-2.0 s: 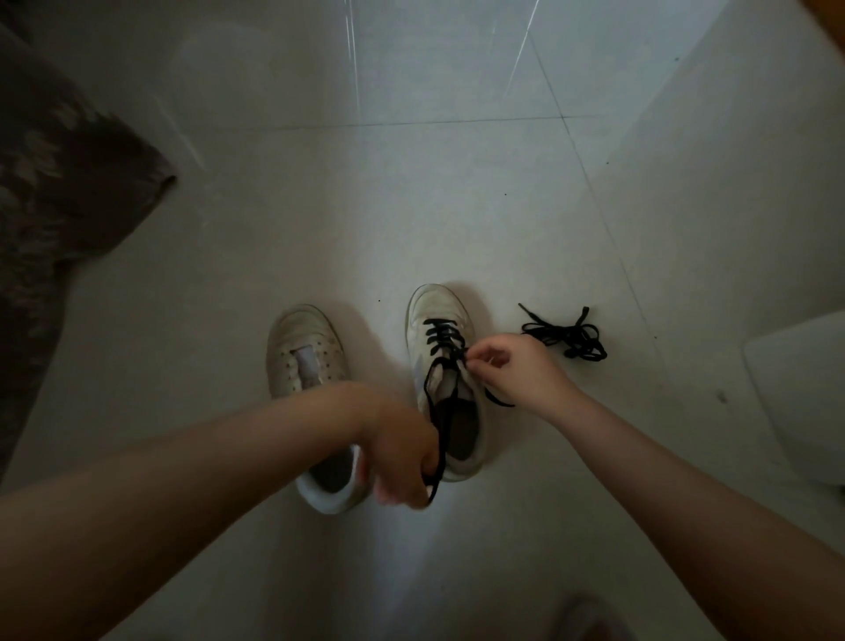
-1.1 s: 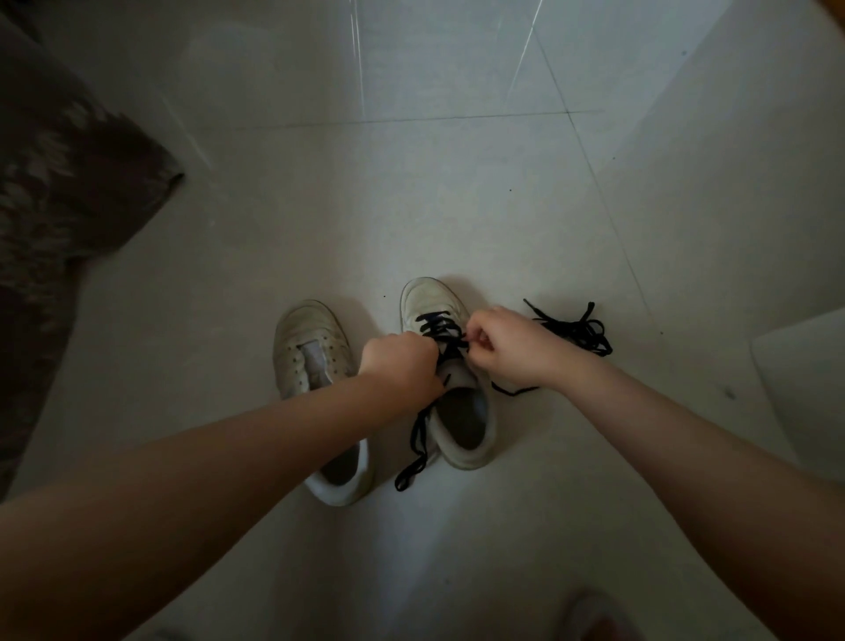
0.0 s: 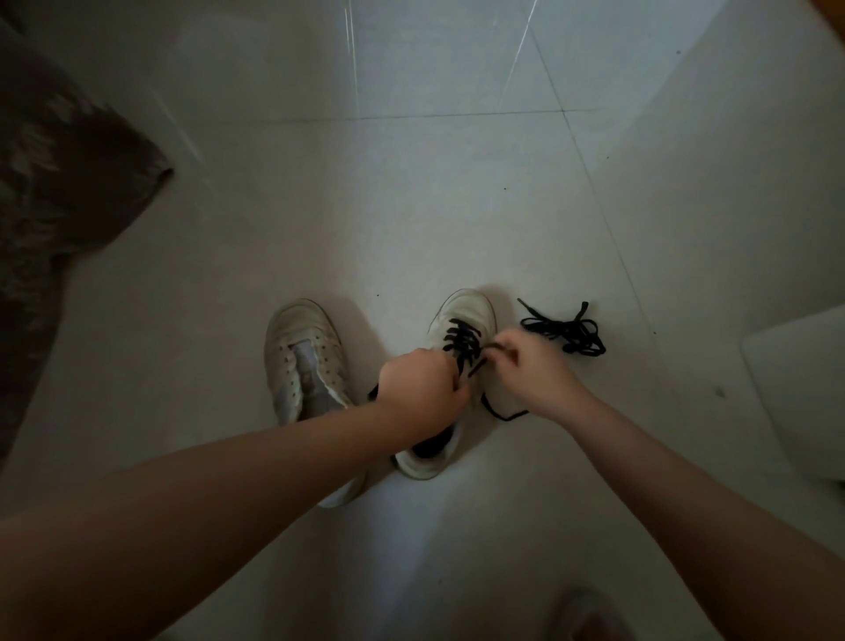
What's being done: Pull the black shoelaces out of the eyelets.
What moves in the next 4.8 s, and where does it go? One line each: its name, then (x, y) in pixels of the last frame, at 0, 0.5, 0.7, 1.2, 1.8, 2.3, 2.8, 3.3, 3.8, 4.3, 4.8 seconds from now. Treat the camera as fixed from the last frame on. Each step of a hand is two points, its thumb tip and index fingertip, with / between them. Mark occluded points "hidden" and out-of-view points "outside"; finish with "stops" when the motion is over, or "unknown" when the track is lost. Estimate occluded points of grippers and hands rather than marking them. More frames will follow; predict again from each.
black shoelace: (469, 346) (474, 341) (481, 340) (482, 337) (474, 337) (481, 338) (481, 336) (479, 344) (454, 348) (449, 350) (451, 360)
left hand: (464, 372)/(445, 386) (463, 368)/(451, 393) (460, 369)/(453, 390) (464, 365)/(451, 389) (464, 365)/(450, 387) (465, 364)/(452, 388) (460, 364)/(443, 382) (433, 360)/(419, 361) (421, 366)/(406, 373) (428, 362)/(416, 371) (428, 367)/(418, 376)
right hand: (485, 346)/(490, 358) (483, 343)/(493, 360) (501, 332)/(503, 350) (508, 322)/(507, 341) (463, 356)/(469, 370) (504, 328)/(504, 351) (523, 363)/(531, 380) (440, 340)/(442, 342) (457, 332)/(459, 336) (463, 362)/(461, 347) (457, 338)/(442, 327)

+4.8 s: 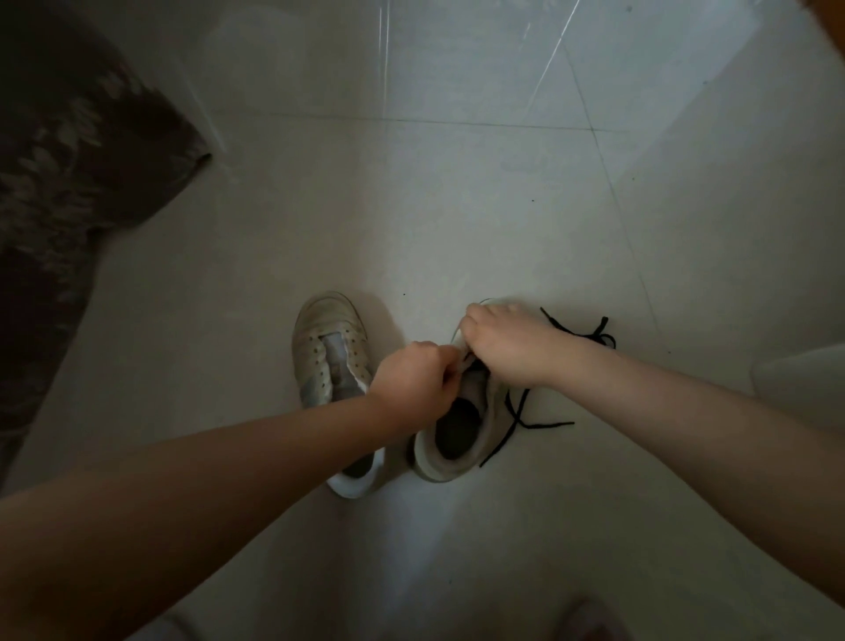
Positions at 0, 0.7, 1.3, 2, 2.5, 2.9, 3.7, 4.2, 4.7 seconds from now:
white sneaker with black lacing: (466, 389) (452, 384) (449, 383) (451, 385) (449, 383) (453, 386) (451, 386) (457, 386) (464, 380)
black shoelace: (477, 363) (475, 342) (470, 341) (463, 350) (473, 333) (456, 356) (469, 329) (474, 337) (475, 328)
left hand: (457, 368)/(447, 377) (438, 366)/(426, 375) (433, 364)/(421, 372) (438, 368)/(425, 373) (427, 370)/(415, 376) (436, 374)/(423, 377) (439, 371)/(435, 357) (443, 372)/(462, 341) (470, 351)/(468, 342)
right hand: (485, 343)/(470, 331) (487, 305)/(482, 307) (482, 304)/(467, 305) (451, 338)/(427, 333) (503, 259)/(499, 263) (449, 340)/(426, 338) (450, 373)/(458, 372) (484, 387)/(469, 353) (481, 404)/(478, 372)

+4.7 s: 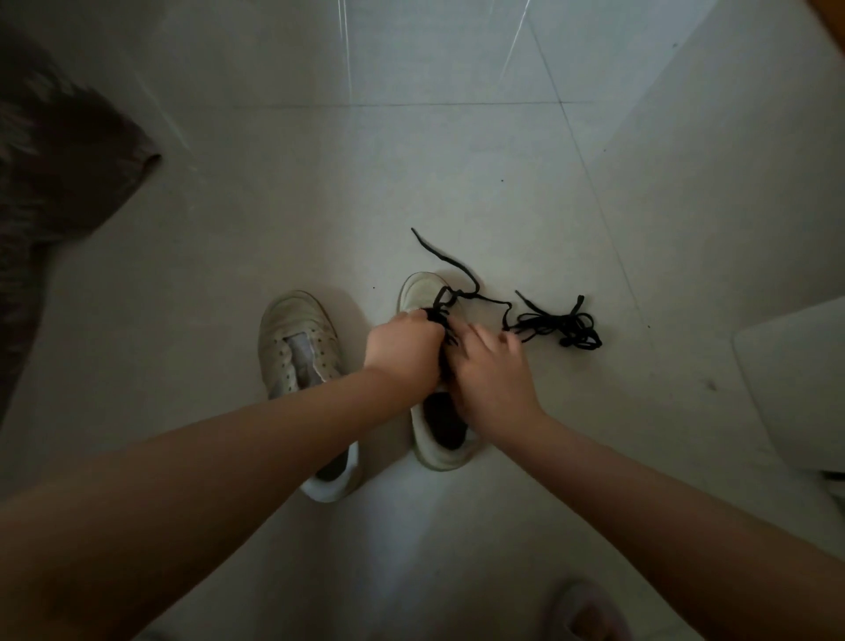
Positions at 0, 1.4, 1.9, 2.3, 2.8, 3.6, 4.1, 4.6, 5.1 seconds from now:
black shoelace: (446, 317) (464, 330) (478, 327) (487, 326) (486, 322) (459, 329) (458, 328) (439, 330) (439, 338)
left hand: (441, 341)/(439, 332) (443, 369)/(447, 324) (442, 364)/(444, 316) (440, 369)/(444, 327) (434, 348)/(436, 335) (447, 347)/(449, 345) (456, 314)/(453, 315) (400, 283)/(416, 282) (371, 277)/(363, 280)
right hand: (457, 394)/(453, 362) (497, 282)/(475, 297) (527, 285)/(510, 303) (567, 246)/(572, 279) (601, 213)/(607, 232) (442, 380)/(447, 317) (457, 373)/(461, 328) (452, 372)/(449, 333) (460, 378)/(456, 346)

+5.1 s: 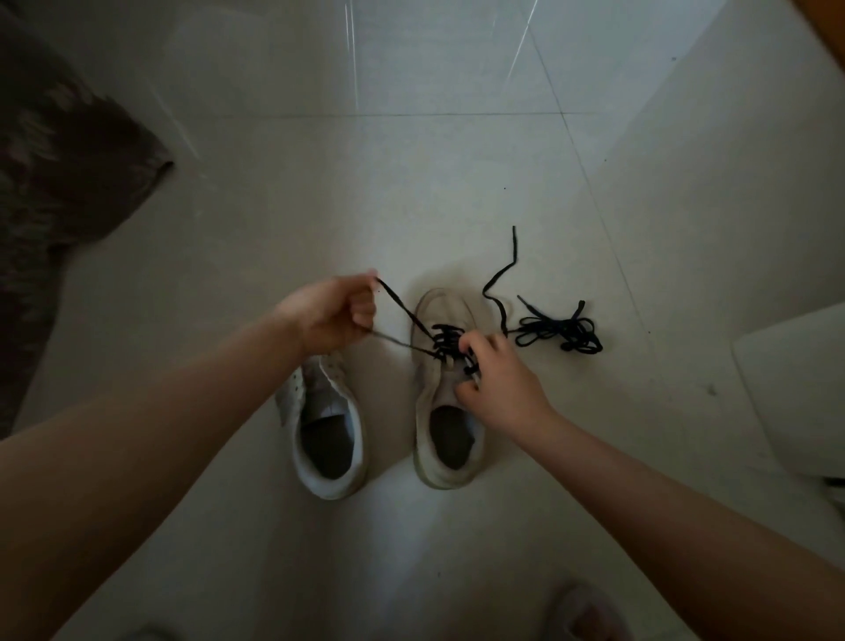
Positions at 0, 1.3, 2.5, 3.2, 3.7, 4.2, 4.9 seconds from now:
white sneaker with black lacing: (448, 386) (450, 387) (442, 384) (432, 398) (431, 395) (428, 389) (430, 380)
black shoelace: (442, 340) (451, 346) (439, 345) (456, 371) (458, 363) (455, 359) (465, 343)
left hand: (376, 280)/(369, 283) (425, 336)/(437, 308) (447, 370)/(425, 355) (441, 366)/(426, 357) (436, 363)/(422, 355) (445, 369)/(417, 349) (428, 351)/(416, 342)
right hand: (462, 380)/(459, 348) (458, 382)/(460, 344) (444, 347)/(448, 350) (443, 350)/(453, 365) (447, 340)/(448, 345) (446, 334)/(445, 352) (494, 290)/(503, 303)

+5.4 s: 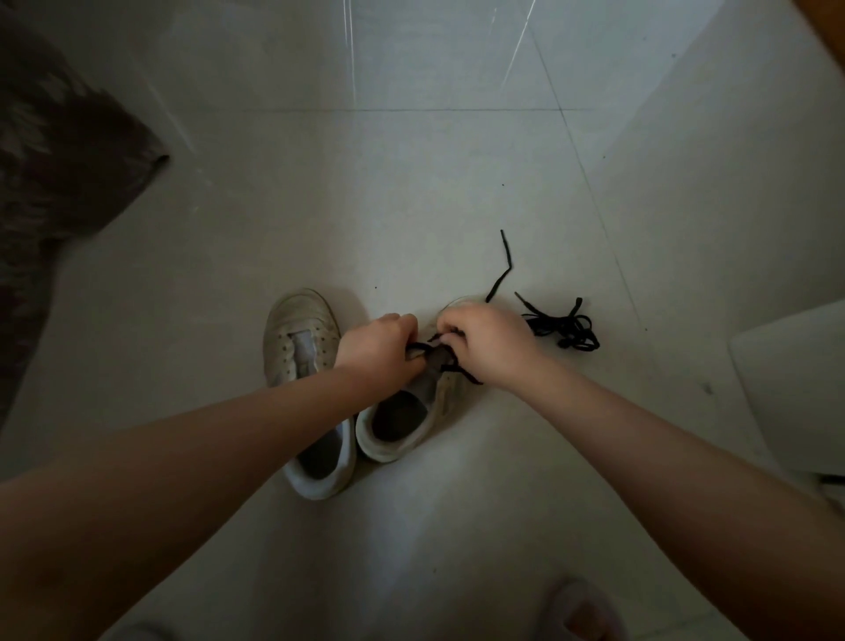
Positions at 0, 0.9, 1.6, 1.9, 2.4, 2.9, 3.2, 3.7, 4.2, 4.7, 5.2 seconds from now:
black shoelace: (454, 355) (463, 336) (465, 340) (451, 358) (457, 349) (459, 355) (453, 349) stops
left hand: (425, 347)/(409, 337) (422, 337)/(408, 329) (420, 349)/(410, 330) (426, 343)/(419, 325) (429, 356)/(421, 314) (443, 357)/(457, 350) (426, 366)/(436, 369) (422, 374)/(423, 381) (441, 385)/(426, 392) (443, 380)/(425, 390) (442, 375)/(424, 384)
right hand: (442, 332)/(444, 336) (512, 285)/(512, 290) (484, 284)/(480, 275) (453, 334)/(437, 334) (474, 312)/(469, 310) (461, 354)/(456, 372) (446, 366)/(451, 361) (453, 337)/(452, 332) (458, 338)/(466, 348) (456, 349)/(466, 357) (442, 343)/(461, 365)

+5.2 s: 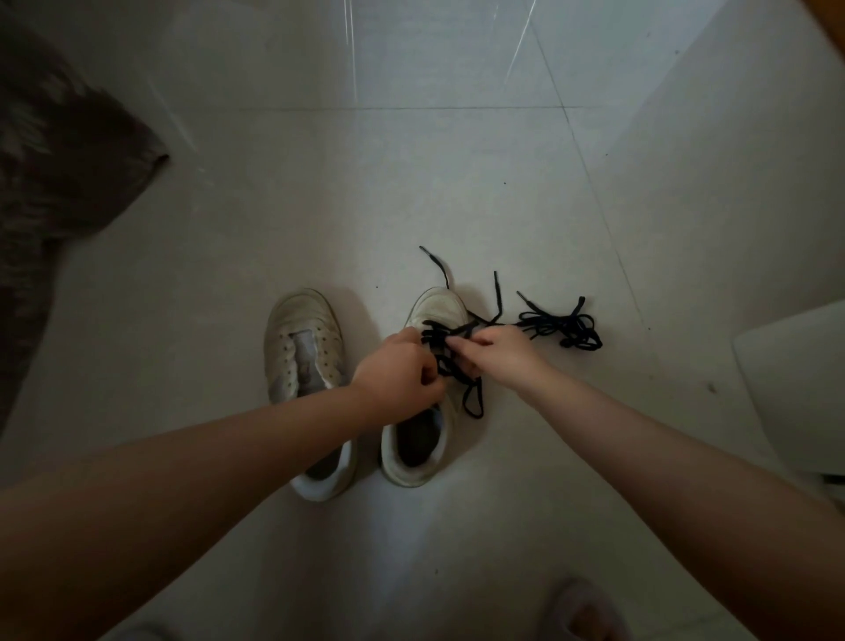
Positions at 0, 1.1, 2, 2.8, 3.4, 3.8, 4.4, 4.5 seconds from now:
black shoelace: (450, 348) (452, 348) (454, 347) (456, 345) (441, 347) (427, 348) stops
left hand: (443, 375)/(425, 384) (442, 379)/(424, 386) (437, 377)/(420, 383) (439, 374)/(422, 381) (431, 360)/(403, 346) (432, 355)/(413, 354) (423, 358)/(408, 364) (425, 358)/(411, 362)
right hand: (443, 343)/(462, 364) (457, 360)/(465, 365) (487, 305)/(492, 325) (521, 285)/(523, 295) (446, 327)/(462, 327) (422, 332)/(414, 322) (423, 338)/(412, 329) (429, 335)/(417, 328)

